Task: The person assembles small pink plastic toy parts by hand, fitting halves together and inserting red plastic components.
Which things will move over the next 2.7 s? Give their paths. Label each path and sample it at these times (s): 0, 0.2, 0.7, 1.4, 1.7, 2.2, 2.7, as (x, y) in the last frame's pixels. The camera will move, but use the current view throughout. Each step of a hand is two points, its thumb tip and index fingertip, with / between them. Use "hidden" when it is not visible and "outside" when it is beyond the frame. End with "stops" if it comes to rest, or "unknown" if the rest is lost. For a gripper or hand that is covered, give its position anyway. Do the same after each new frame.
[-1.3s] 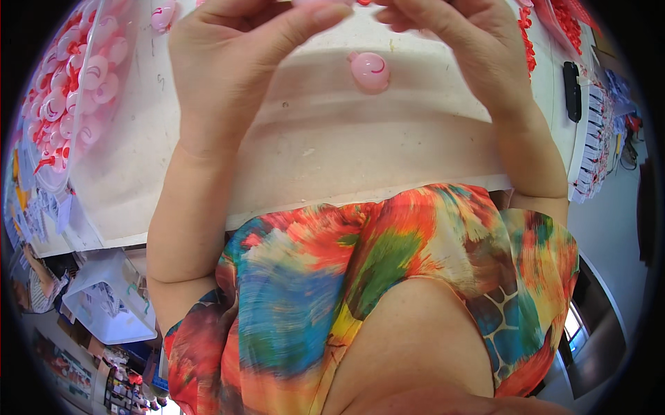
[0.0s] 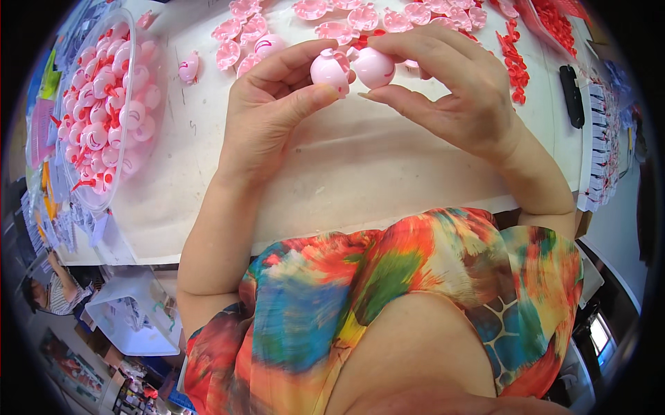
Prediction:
pink plastic toy shell half: (329, 72) (335, 75) (341, 82) (342, 83) (341, 82) (347, 88) (342, 80)
pink toy shell half with curved mark: (374, 66) (370, 70) (368, 75) (366, 78) (365, 78) (370, 87) (367, 77)
left hand: (334, 88)/(330, 45) (339, 95)/(337, 44) (346, 101)/(346, 50) (345, 102)/(347, 53) (344, 103)/(344, 51) (345, 102)/(356, 59) (346, 100)/(344, 50)
right hand: (382, 86)/(375, 42) (382, 95)/(371, 47) (385, 92)/(364, 49) (383, 96)/(358, 52) (383, 93)/(359, 53) (389, 87)/(371, 59) (374, 101)/(361, 55)

